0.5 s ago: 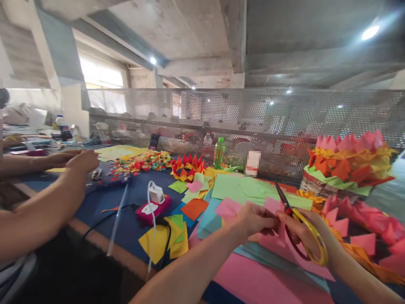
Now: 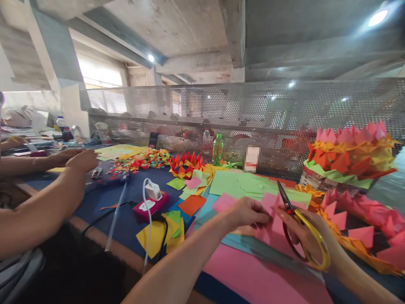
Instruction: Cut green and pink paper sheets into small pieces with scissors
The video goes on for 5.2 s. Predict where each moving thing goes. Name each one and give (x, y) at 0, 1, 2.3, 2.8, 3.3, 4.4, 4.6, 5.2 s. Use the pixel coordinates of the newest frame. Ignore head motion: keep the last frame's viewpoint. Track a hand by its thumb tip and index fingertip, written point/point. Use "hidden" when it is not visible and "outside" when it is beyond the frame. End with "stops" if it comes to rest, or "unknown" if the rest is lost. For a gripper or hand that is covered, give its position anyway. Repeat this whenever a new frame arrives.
yellow-handled scissors: (300, 223) hidden hidden (317, 213) (335, 207) (320, 210) stops
large pink paper sheet: (283, 228) (289, 228) (266, 204) (267, 202) (288, 189) (272, 198) stops
small pink paper square: (224, 204) (224, 204) (224, 204) (224, 204) (227, 202) (245, 193) stops
left hand: (268, 217)/(266, 219) (272, 216)/(258, 204) (245, 190)/(238, 189) (238, 181)/(232, 189) (233, 201)/(225, 196) (247, 186)/(245, 190) (247, 186)/(247, 186) (244, 186)/(246, 186)

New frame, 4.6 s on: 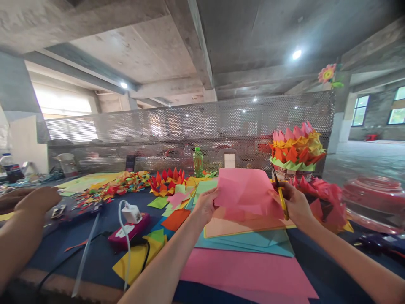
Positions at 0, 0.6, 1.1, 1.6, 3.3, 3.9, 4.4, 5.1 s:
yellow-handled scissors: (281, 194) (281, 194) (281, 194) (281, 194) hidden (287, 199) (284, 203) (280, 209)
large pink paper sheet: (245, 192) (245, 191) (244, 190) (245, 190) (247, 215) (242, 187) (251, 189) (251, 195)
small pink paper square: (225, 194) (225, 193) (224, 193) (225, 193) (220, 206) (222, 192) (234, 199) (234, 198)
left hand: (223, 189)/(224, 189) (222, 189)/(223, 188) (223, 188)/(223, 189) (222, 189)/(223, 189) (225, 200)/(222, 199) (224, 190)/(220, 191) (235, 197)/(232, 196) (232, 198)/(227, 198)

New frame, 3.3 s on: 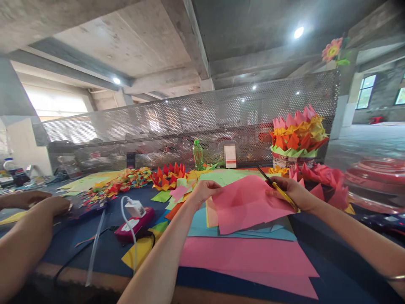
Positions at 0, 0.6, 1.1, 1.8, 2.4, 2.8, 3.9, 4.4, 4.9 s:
yellow-handled scissors: hidden (288, 186) (285, 190) (281, 197) stops
large pink paper sheet: (248, 203) (242, 177) (252, 179) (251, 184) (253, 183) (254, 182) stops
small pink paper square: (221, 197) (223, 183) (235, 190) stops
left hand: (226, 191)/(223, 190) (225, 181)/(221, 182) (236, 187)/(233, 186) (233, 188)/(228, 188) (234, 191)/(229, 190) (235, 191)/(229, 191) (234, 187)/(227, 190) (235, 188)/(232, 186) (234, 187)/(232, 187)

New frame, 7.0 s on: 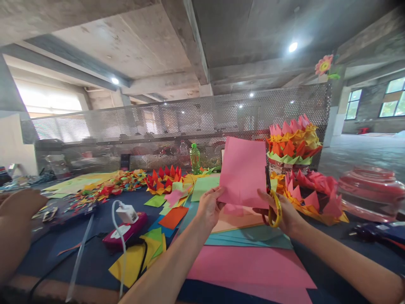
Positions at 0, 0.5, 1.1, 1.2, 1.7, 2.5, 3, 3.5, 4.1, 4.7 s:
yellow-handled scissors: (274, 208) (265, 211) (263, 213) (263, 212) (265, 214) (266, 215) (265, 216) (264, 216) (265, 212) (260, 214)
large pink paper sheet: (244, 172) (246, 167) (249, 166) (250, 166) (241, 172) (241, 172) (241, 172) (235, 173) (215, 168) (211, 164)
left hand: (226, 187)/(224, 188) (231, 186)/(228, 187) (233, 186)/(231, 187) (234, 187)/(233, 187) (236, 190)/(237, 183) (237, 189)/(238, 184) (237, 189)/(237, 184) (237, 189)/(236, 187) (221, 181)/(217, 178) (218, 178)/(215, 175)
right hand: (258, 191)/(266, 199) (252, 200)/(253, 199) (247, 200)/(249, 195) (248, 200)/(250, 194) (249, 202)/(250, 197) (249, 202)/(251, 198) (249, 203)/(250, 198) (248, 202)/(248, 204) (249, 198)/(241, 204) (246, 214)/(241, 204)

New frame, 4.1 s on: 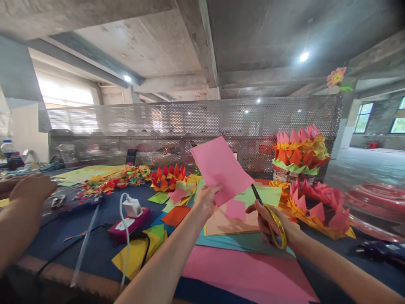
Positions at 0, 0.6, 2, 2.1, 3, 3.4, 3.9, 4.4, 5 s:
large pink paper sheet: (221, 170) (217, 166) (230, 170) (230, 171) (231, 169) (230, 169) (236, 171) (238, 173) (237, 174)
left hand: (226, 184)/(223, 180) (224, 180)/(221, 177) (235, 186)/(232, 179) (235, 185)/(232, 180) (235, 185)/(232, 181) (234, 185)/(232, 181) (240, 188)/(237, 184) (243, 191)/(240, 187) (243, 190)/(239, 185)
right hand: (254, 203)/(245, 209) (250, 219)/(245, 209) (248, 213)/(252, 224) (248, 213)/(252, 224) (248, 214)/(249, 224) (247, 214)/(251, 225) (249, 215)/(253, 225) (251, 214)/(252, 223) (251, 214)/(250, 222)

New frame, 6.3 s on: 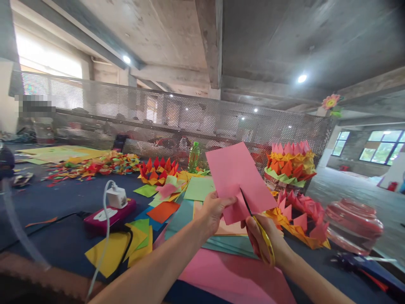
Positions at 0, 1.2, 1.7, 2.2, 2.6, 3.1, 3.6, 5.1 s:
yellow-handled scissors: (257, 225) (260, 225) (260, 225) (259, 225) (259, 225) (258, 224) hidden (256, 215)
large pink paper sheet: (239, 181) (241, 185) (239, 187) (239, 189) (239, 189) (238, 188) (232, 181) (226, 222)
left hand: (241, 198)/(237, 192) (248, 205)/(245, 198) (248, 205)/(245, 198) (247, 205)/(245, 198) (247, 206)/(244, 198) (246, 205)/(244, 198) (236, 196)/(232, 190) (187, 231)/(199, 198)
right hand: (245, 217)/(241, 227) (247, 216)/(255, 240) (248, 214)/(253, 234) unknown

